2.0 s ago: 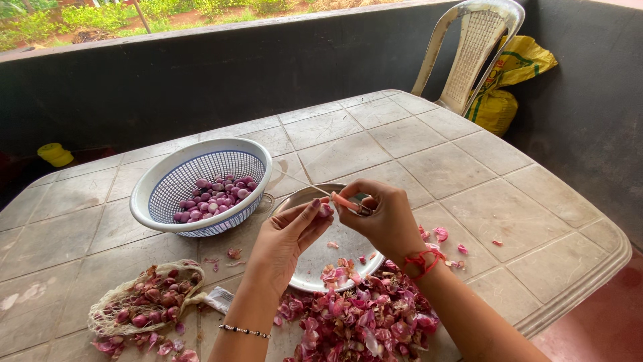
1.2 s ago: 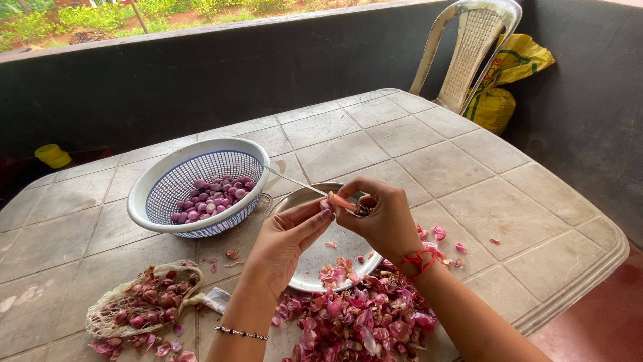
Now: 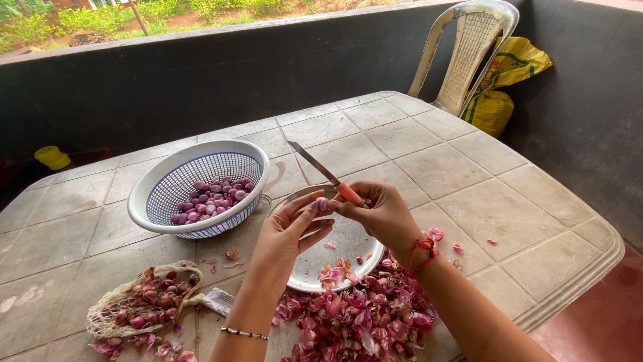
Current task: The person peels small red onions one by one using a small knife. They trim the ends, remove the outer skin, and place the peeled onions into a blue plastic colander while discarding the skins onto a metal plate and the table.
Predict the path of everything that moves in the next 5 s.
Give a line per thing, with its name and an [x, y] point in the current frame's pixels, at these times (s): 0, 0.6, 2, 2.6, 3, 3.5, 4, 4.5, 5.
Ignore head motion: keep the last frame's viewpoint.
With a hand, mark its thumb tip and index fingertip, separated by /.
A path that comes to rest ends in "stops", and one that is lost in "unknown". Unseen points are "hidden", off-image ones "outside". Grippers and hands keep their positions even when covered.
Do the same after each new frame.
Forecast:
small knife with orange handle: [339, 185] [340, 187] [333, 192] [425, 196] [363, 200] [367, 196] [406, 185] [261, 172] [257, 178]
small red onion: [323, 205] [328, 208] [330, 211] [332, 217] [340, 222] [345, 229] [324, 208] [248, 189] hidden
left hand: [314, 207]/[323, 196] [321, 210]/[328, 207] [324, 216]/[330, 206] [334, 228]/[332, 210] [341, 233]/[339, 214] [350, 239]/[349, 222] [319, 207]/[329, 211] [243, 188]/[259, 188] [99, 266]/[76, 269]
right hand: [334, 206]/[336, 204] [336, 208]/[337, 201] [335, 207]/[333, 197] [417, 224]/[428, 217] [354, 226]/[356, 221] [361, 221]/[361, 224] [396, 203]/[395, 198] [262, 191]/[271, 179] [270, 185]/[281, 184]

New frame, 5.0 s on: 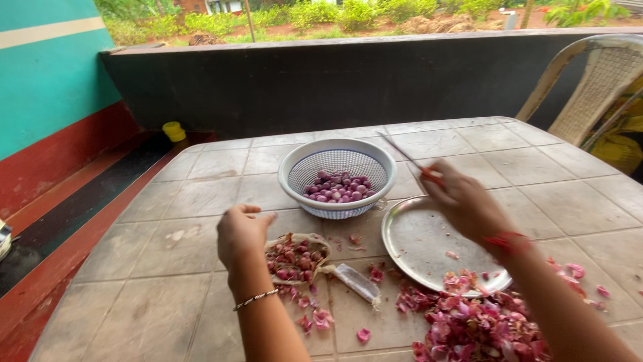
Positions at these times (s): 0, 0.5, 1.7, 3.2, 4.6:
small knife with orange handle: [423, 171] [448, 249] stops
white mesh onion bag: [293, 257] [302, 252] [299, 244] [288, 225] [287, 202]
left hand: [274, 213]/[256, 210] [260, 236]/[260, 238] [281, 211]/[282, 197] [252, 228]/[249, 216] [279, 226]/[270, 213]
right hand: [426, 180]/[428, 182] [459, 269]/[461, 242] [308, 237]/[298, 222] [322, 226]/[296, 199] [315, 210]/[302, 163]

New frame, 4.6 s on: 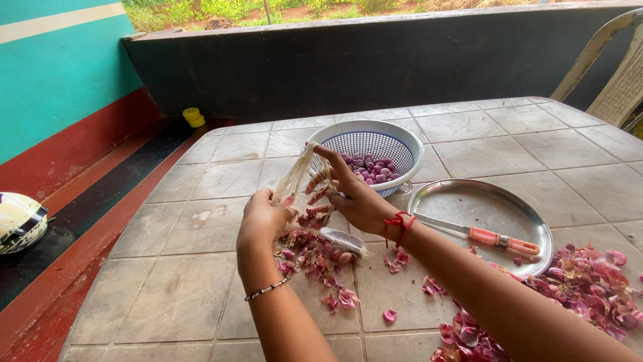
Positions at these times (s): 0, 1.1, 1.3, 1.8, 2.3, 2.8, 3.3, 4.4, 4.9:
white mesh onion bag: [300, 188] [296, 191] [295, 195] [292, 180] [293, 178] [312, 169] [323, 159] [595, 77] [584, 215]
small red onion: hidden hidden hidden hidden hidden hidden [307, 178] [272, 182] [460, 217]
left hand: [292, 213]/[282, 201] [259, 203]/[239, 198] [267, 197]/[260, 186] [263, 190]/[260, 178] [259, 188]/[254, 176] [288, 182]/[267, 168] [307, 179]/[300, 176] [280, 179]/[278, 178] [469, 217]/[467, 209]
right hand: [329, 196]/[315, 147] [319, 181]/[314, 171] [314, 182]/[307, 175] [309, 194]/[311, 161] [314, 189]/[315, 164] [320, 175]/[326, 149] [320, 170]/[328, 142] [616, 76]/[638, 54] [572, 204]/[583, 174]

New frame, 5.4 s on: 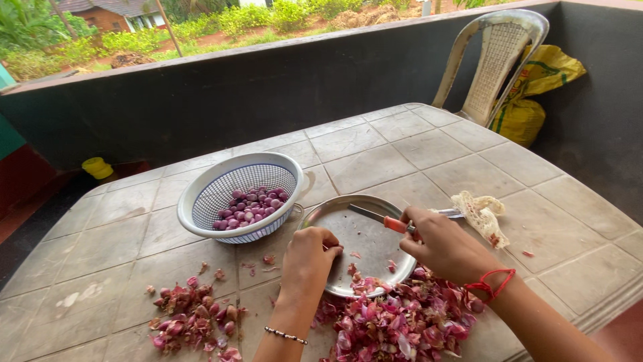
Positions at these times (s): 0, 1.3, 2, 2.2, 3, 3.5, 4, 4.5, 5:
small knife with orange handle: [389, 222] [359, 258] [368, 245] [370, 245] [370, 245] [370, 245] [369, 243] [381, 247] [380, 258]
small red onion: [333, 248] [334, 249] [339, 231] [341, 227] [342, 216] [337, 217] [332, 244] [345, 248] [344, 246]
left hand: [338, 246]/[334, 243] [328, 251]/[330, 252] [343, 235]/[342, 228] [339, 234]/[339, 222] [339, 219]/[338, 207] [328, 218]/[336, 213] [337, 244]/[334, 237] [351, 251]/[340, 244] [336, 243]/[326, 232]
right hand: [403, 240]/[409, 233] [393, 284]/[359, 245] [364, 242]/[377, 237] [344, 228]/[343, 224] [348, 218]/[343, 210] [381, 232]/[378, 230] [374, 260]/[367, 238] [383, 249]/[385, 245] [381, 261]/[377, 254]

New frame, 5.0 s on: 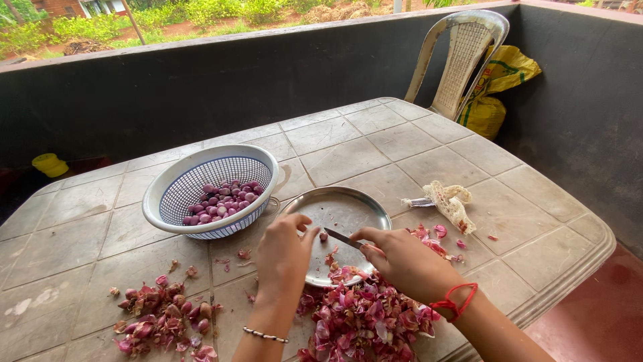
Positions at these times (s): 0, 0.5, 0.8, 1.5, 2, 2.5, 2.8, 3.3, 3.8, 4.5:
small knife with orange handle: [360, 246] [362, 240] [362, 244] [366, 250] [365, 230] stops
small red onion: [323, 236] [322, 234] [323, 233] [325, 235] [327, 226] [341, 222] [343, 220] [339, 216] [342, 224] [344, 226]
left hand: [316, 233]/[305, 222] [323, 232]/[320, 231] [324, 232]/[320, 230] [326, 233]/[322, 231] [325, 227]/[324, 219] [339, 227]/[338, 216] [339, 223]/[340, 212] [330, 218]/[337, 213] [341, 227]/[343, 216] [338, 224]/[343, 217]
right hand: [361, 249]/[357, 242] [358, 249]/[352, 230] [359, 251]/[352, 232] [366, 260]/[354, 246] [359, 230]/[362, 216] [350, 223]/[342, 217] [353, 222]/[346, 215] [349, 220]/[345, 215] [349, 225]/[345, 219] [348, 228]/[345, 220]

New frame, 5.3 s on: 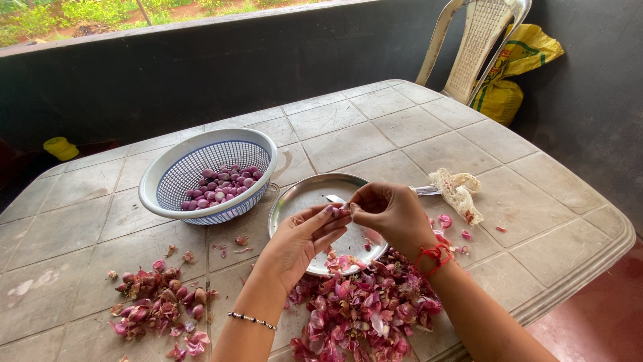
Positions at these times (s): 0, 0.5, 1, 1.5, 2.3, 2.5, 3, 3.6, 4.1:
small knife with orange handle: [362, 220] [362, 220] [362, 220] [362, 220] [362, 220] [362, 220] [362, 220] [372, 230] [369, 227]
small red onion: [340, 210] [336, 210] [321, 202] [343, 211] [44, 190] [118, 185] hidden hidden hidden
left hand: [327, 209]/[339, 207] [322, 210]/[331, 205] [317, 205]/[323, 205] [336, 213]/[340, 205] [51, 184]/[56, 192] [122, 183]/[127, 187] [299, 226]/[292, 214] [327, 223]/[325, 223] [326, 223]/[324, 227]
right hand: [353, 212]/[350, 205] [353, 216]/[352, 208] [366, 195]/[364, 189] [372, 217]/[371, 185] [185, 274]/[189, 263] [196, 292]/[191, 281] [340, 214]/[334, 195] [371, 236]/[362, 223] [368, 230]/[367, 224]

